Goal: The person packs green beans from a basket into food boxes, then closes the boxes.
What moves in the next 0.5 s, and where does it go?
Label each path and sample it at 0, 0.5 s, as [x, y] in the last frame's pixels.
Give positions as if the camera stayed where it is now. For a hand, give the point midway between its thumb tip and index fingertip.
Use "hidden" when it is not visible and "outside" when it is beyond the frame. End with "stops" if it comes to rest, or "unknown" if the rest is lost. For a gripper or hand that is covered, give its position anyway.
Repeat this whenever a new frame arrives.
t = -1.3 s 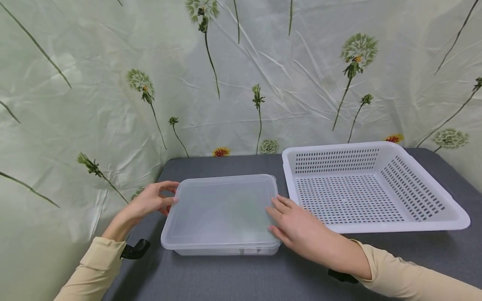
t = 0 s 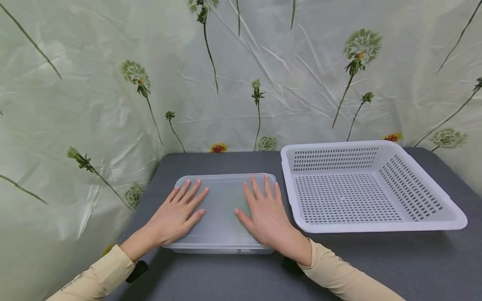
left hand: [202, 203] [205, 189]

